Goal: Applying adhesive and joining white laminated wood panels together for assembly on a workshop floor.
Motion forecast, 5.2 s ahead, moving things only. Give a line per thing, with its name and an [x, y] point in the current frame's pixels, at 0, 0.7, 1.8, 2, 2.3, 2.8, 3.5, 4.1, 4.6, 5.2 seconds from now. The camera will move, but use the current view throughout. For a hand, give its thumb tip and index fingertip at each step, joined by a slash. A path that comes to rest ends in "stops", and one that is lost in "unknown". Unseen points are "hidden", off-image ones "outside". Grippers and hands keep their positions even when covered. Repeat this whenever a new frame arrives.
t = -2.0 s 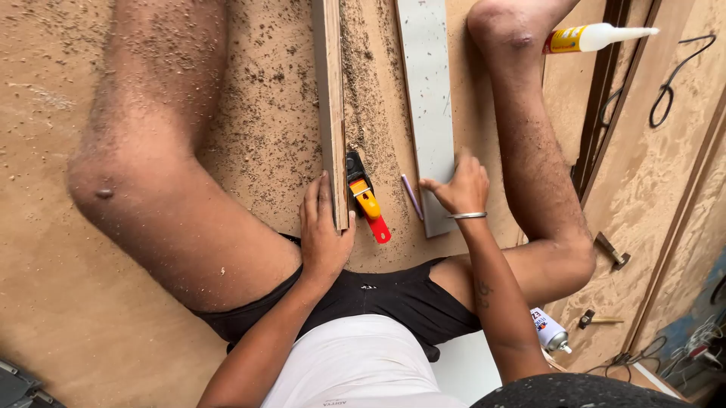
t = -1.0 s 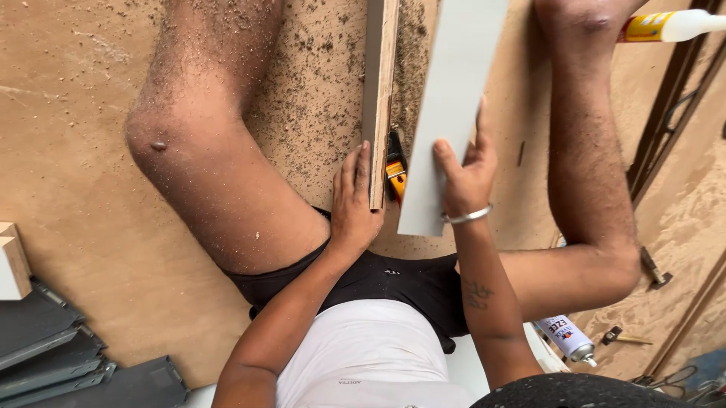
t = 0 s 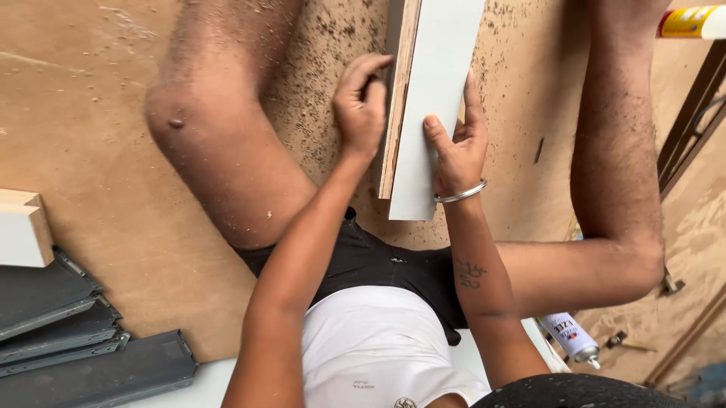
white laminated panel strip: [434, 102] [431, 102] [435, 93] [434, 95] [434, 97] [431, 99] [433, 102] [444, 77] stops
left hand: [373, 79]/[387, 65] [385, 80]/[394, 54] [376, 84]/[396, 48] [376, 84]/[395, 49] [378, 82]/[396, 52] [374, 84]/[394, 50] [374, 85]/[396, 48] stops

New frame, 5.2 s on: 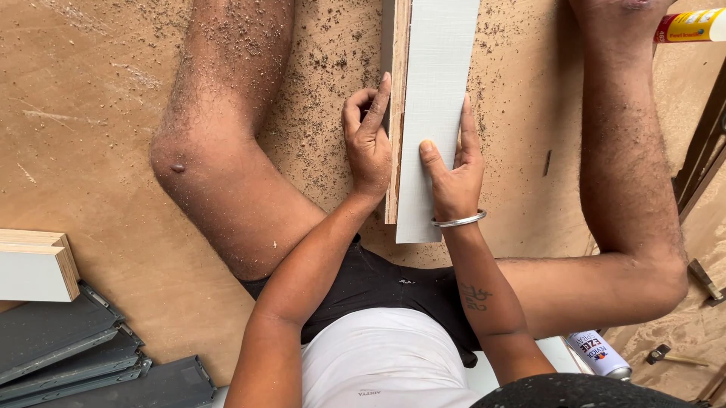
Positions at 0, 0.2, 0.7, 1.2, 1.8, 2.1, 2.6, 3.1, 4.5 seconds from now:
white laminated panel strip: [434, 111] [434, 112] [433, 112] [434, 113] [439, 116] [439, 118] [437, 121] stops

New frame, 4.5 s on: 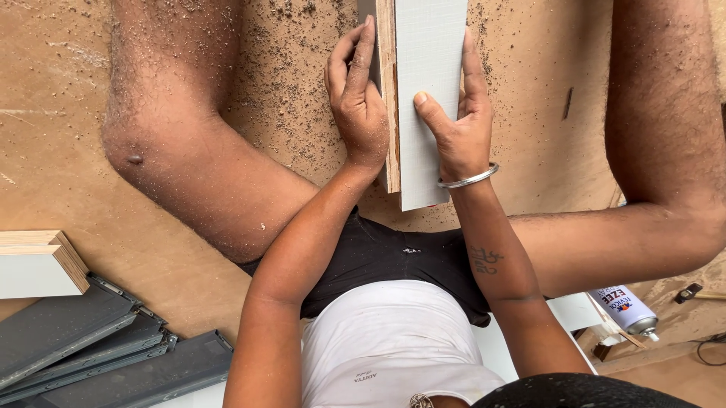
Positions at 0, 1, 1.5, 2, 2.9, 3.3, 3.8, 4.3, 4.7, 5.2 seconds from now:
white laminated panel strip: [429, 77] [429, 73] [433, 12] [433, 2] [432, 23] [429, 34] [430, 46] [427, 42] [429, 24] [428, 16]
left hand: [358, 84]/[372, 30] [358, 81]/[372, 28] [359, 75]/[372, 22] [361, 69]/[375, 16] [360, 72]/[373, 12] [360, 68]/[370, 11] [358, 70]/[368, 15] [358, 69]/[369, 13] [358, 73]/[368, 9] [361, 68]/[369, 8]
right hand: [414, 100]/[463, 35] [414, 98]/[464, 32] [421, 93]/[470, 23] [422, 95]/[471, 22] [421, 92]/[466, 23] stops

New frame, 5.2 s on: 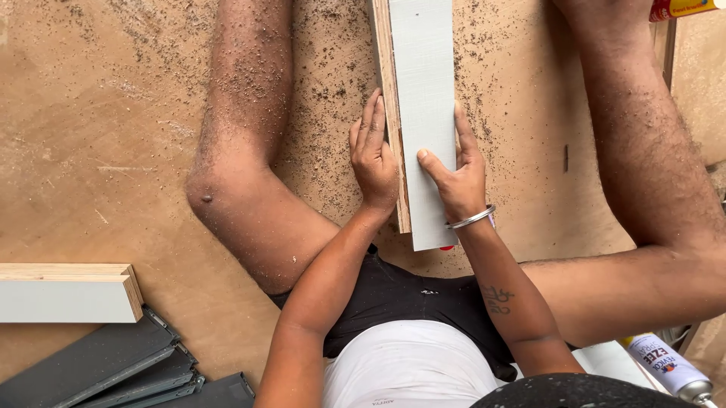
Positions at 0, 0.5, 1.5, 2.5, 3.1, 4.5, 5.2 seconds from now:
white laminated panel strip: [425, 102] [424, 109] [425, 111] [428, 122] [421, 137] [431, 156] [425, 150]
left hand: [376, 140]/[381, 99] [375, 136]/[377, 100] [372, 142]/[377, 100] [373, 139]/[376, 102] [374, 137]/[373, 111] stops
right hand: [419, 155]/[453, 104] [416, 155]/[451, 104] [418, 156]/[452, 106] [417, 155]/[452, 104] [412, 160]/[447, 113] stops

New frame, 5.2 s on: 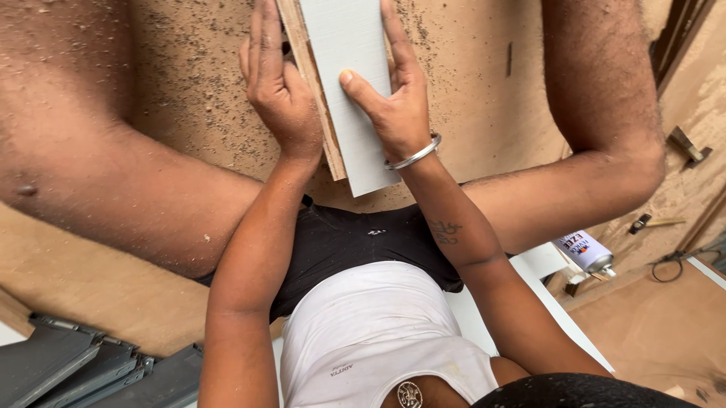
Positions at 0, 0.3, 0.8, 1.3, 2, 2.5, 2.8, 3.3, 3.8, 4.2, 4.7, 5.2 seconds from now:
right hand: [344, 80]/[384, 5] [338, 82]/[377, 4] [333, 83]/[373, 5] [333, 85]/[376, 12] [341, 87]/[384, 18] [338, 89]/[377, 8] [339, 89]/[381, 9] [341, 90]/[381, 13] [340, 90]/[381, 13] [340, 91]/[381, 22] [336, 93]/[378, 19] [338, 92]/[379, 14]

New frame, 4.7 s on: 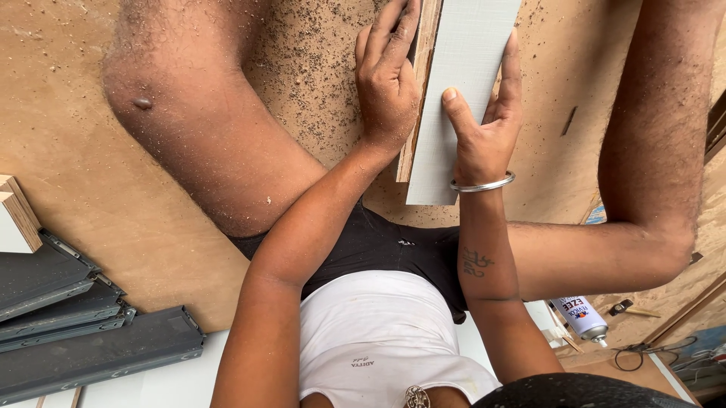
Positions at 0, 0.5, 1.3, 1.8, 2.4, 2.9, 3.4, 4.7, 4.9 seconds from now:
white laminated panel strip: [464, 76] [464, 75] [465, 76] [465, 76] [467, 78] [465, 77] [498, 57] [512, 46] [512, 46]
left hand: [395, 54]/[416, 4] [400, 57]/[412, 9] [432, 63]/[415, 2] [436, 64]/[415, 5] [436, 63]/[414, 4] [416, 45]/[413, 1] [412, 37]/outside [408, 21]/[410, 0] [408, 21]/[411, 0]
right hand: [443, 96]/[505, 43] [445, 96]/[507, 39] [445, 95]/[507, 42] [445, 97]/[506, 44] [448, 97]/[508, 44] [446, 95]/[505, 35] [494, 74]/[537, 26] [436, 90]/[429, 76] [435, 90]/[428, 76]

